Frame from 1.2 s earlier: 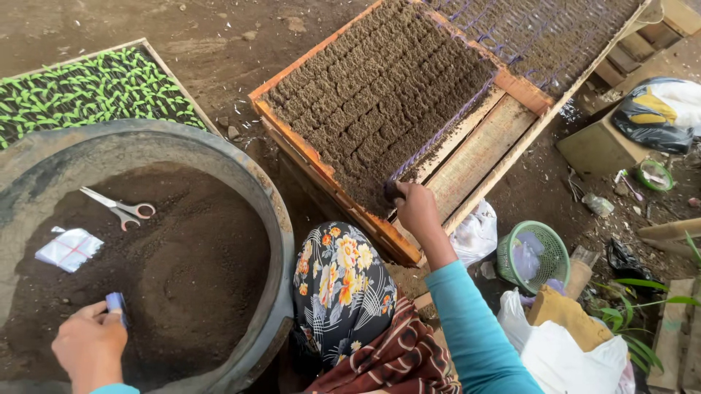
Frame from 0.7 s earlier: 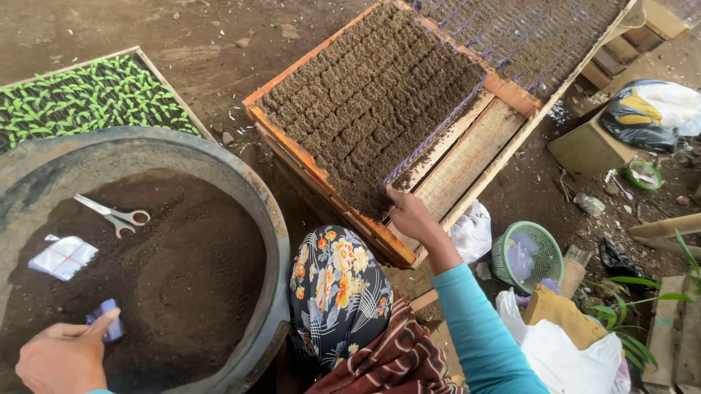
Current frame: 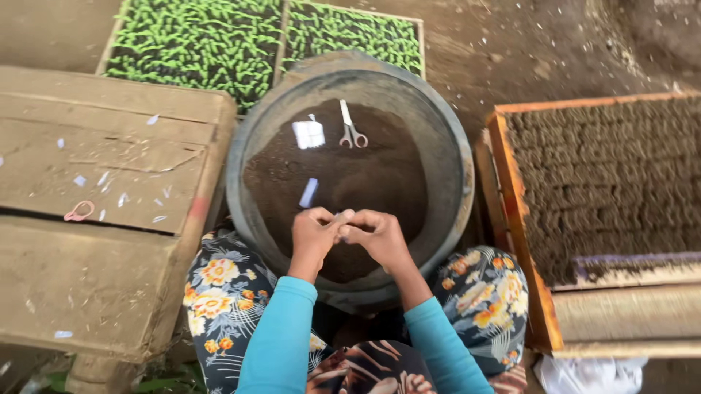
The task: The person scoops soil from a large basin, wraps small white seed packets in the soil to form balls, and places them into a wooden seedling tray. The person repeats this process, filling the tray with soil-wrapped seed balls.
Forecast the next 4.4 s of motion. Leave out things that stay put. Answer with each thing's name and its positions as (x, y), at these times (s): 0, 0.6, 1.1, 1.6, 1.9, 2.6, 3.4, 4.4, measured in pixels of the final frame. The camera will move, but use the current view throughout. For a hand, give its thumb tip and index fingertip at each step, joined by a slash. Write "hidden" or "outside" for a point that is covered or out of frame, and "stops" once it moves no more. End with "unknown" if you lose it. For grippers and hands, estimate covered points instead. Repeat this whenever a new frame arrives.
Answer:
small plastic seedling bag: (342, 227) (337, 217) (343, 218) (346, 223) (353, 223) (393, 231) (588, 269) hidden
left hand: (347, 215)/(340, 220) (325, 219)/(324, 215) (342, 227)/(340, 215) (347, 228)/(343, 222) (345, 227)/(344, 215) (394, 250)/(397, 211) (295, 193)/(294, 189) (350, 215)/(345, 224)
right hand: (339, 230)/(340, 219) (363, 200)/(371, 205) (381, 179)/(364, 181) (372, 175)/(352, 180) (362, 231)/(352, 227) (392, 248)/(398, 213) (593, 286)/(595, 269) (347, 229)/(347, 222)

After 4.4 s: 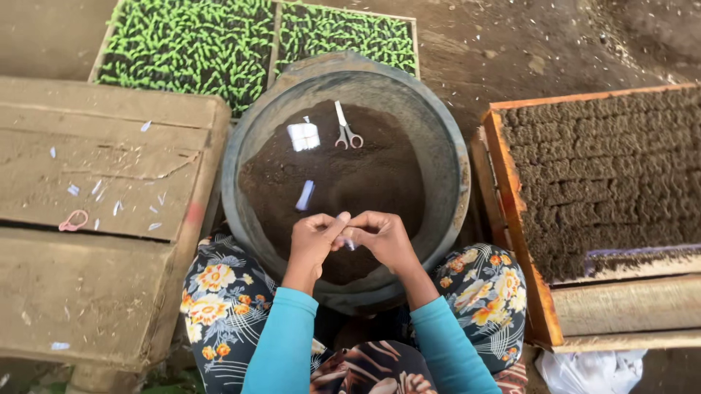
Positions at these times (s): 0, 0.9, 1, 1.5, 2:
small plastic seedling bag: (348, 238) (335, 224) (341, 225) (343, 227) (350, 231)
left hand: (347, 217)/(342, 226) (335, 230)/(335, 218) (339, 232)/(339, 220) stops
right hand: (344, 231)/(343, 224) (366, 187)/(351, 191) (374, 180)/(356, 184) (369, 175)/(347, 181) (358, 233)/(350, 232)

